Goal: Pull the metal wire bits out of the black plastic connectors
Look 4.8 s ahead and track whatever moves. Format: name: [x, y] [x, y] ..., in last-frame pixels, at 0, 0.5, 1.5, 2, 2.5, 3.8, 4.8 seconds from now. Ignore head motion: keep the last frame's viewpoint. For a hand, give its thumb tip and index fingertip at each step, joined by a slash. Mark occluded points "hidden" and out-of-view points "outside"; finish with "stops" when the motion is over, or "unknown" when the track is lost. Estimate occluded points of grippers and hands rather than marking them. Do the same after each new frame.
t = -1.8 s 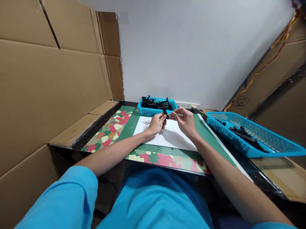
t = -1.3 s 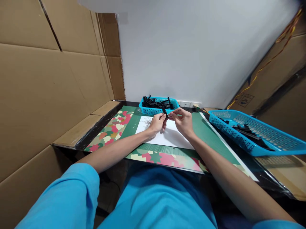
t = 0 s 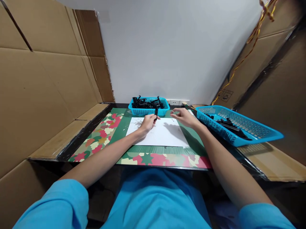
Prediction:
black plastic connector: [156, 113] [164, 118] hidden hidden hidden hidden hidden
black plastic connector: hidden hidden hidden hidden hidden [145, 119] [147, 127]
left hand: [158, 115]/[160, 119] [164, 116]/[167, 122] [145, 111]/[146, 110] unknown

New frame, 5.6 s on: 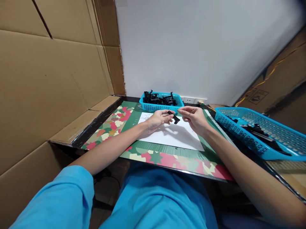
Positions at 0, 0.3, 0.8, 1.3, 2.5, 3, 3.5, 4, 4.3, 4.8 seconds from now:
black plastic connector: [174, 117] [172, 115] [165, 121] [165, 120] [164, 120] [166, 117] [167, 117] [169, 120] stops
left hand: [175, 115]/[175, 113] [173, 111]/[172, 114] [174, 112]/[175, 117] [172, 112]/[174, 116] [172, 114]/[172, 117] [174, 113]/[172, 117] [174, 114]/[174, 117] [173, 113]/[178, 119] stops
right hand: [179, 110]/[179, 111] [179, 110]/[179, 111] [178, 112]/[178, 113] [176, 113]/[175, 114] [176, 115]/[174, 113] [176, 115]/[175, 117] [175, 116]/[176, 117] stops

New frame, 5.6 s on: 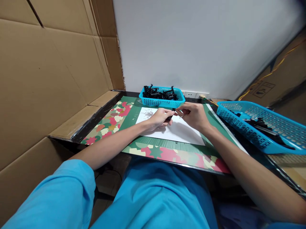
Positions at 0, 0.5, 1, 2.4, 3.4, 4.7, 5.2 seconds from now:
left hand: [174, 112]/[177, 117] [171, 113]/[175, 119] [172, 116]/[167, 117] [169, 121]/[167, 120] [173, 118]/[167, 118] [174, 118]/[172, 118] [175, 119]/[174, 119]
right hand: [178, 111]/[177, 113] [179, 113]/[174, 113] [180, 111]/[173, 111] [172, 111]/[174, 117] [193, 107]/[198, 114] [194, 125]/[194, 125] [196, 125]/[194, 124]

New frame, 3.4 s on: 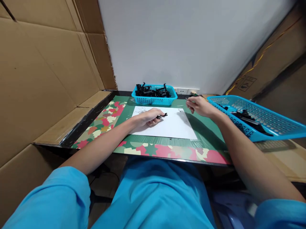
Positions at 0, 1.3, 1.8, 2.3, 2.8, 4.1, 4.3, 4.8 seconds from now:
black plastic connector: [162, 116] [163, 115] [164, 116] [166, 112] [168, 113] [164, 109] [162, 107] [160, 107]
left hand: [166, 115]/[160, 115] [167, 115]/[166, 116] [168, 116]/[167, 116] [173, 115]/[170, 117] [175, 119]/[173, 121] [171, 111]/[169, 116] [168, 109]/[167, 113] [168, 108]/[162, 113]
right hand: [184, 104]/[189, 110] [186, 121]/[187, 121] [188, 121]/[187, 120] [184, 116]/[186, 117] [174, 117]/[176, 117] [169, 111]/[171, 114] [167, 110]/[170, 112] [169, 111]/[167, 112]

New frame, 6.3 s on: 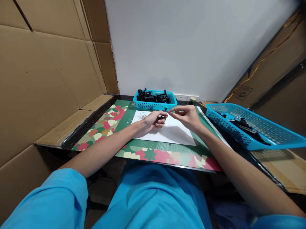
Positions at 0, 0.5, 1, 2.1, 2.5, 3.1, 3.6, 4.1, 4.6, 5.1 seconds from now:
black plastic connector: [163, 115] [162, 109] [160, 112] stops
left hand: [167, 112]/[164, 117] [170, 113]/[165, 114] [165, 106]/[166, 113] [164, 106]/[165, 112] [165, 105]/[165, 111] [167, 106]/[166, 113] [164, 107]/[164, 114] stops
right hand: [170, 113]/[170, 114] [169, 113]/[169, 115] [170, 112]/[169, 113] [166, 117]/[165, 116] [169, 117]/[165, 117] [169, 119]/[165, 118] [166, 119]/[162, 117] [166, 118]/[163, 117] [167, 118]/[164, 118] [167, 118]/[162, 114]

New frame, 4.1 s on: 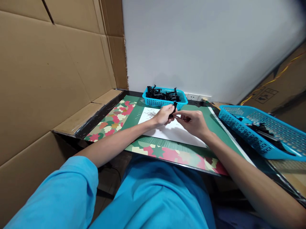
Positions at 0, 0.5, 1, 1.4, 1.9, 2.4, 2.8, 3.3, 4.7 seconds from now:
black plastic connector: [174, 109] [173, 109] [172, 109] [174, 113] [176, 116] [178, 119] [176, 119] [178, 118] [174, 118]
left hand: [176, 104]/[176, 112] [177, 103]/[176, 110] [175, 102]/[174, 110] [178, 104]/[181, 114] [170, 113]/[177, 112] [176, 121]/[176, 118] [175, 121]/[175, 120] [175, 120]/[174, 121] [174, 120]/[176, 122]
right hand: [177, 116]/[173, 115] [178, 116]/[175, 116] [178, 117]/[173, 112] [181, 116]/[174, 115] [182, 116]/[178, 119] [180, 119]/[181, 124] [182, 119]/[179, 120] [182, 108]/[182, 110] [175, 110]/[179, 112]

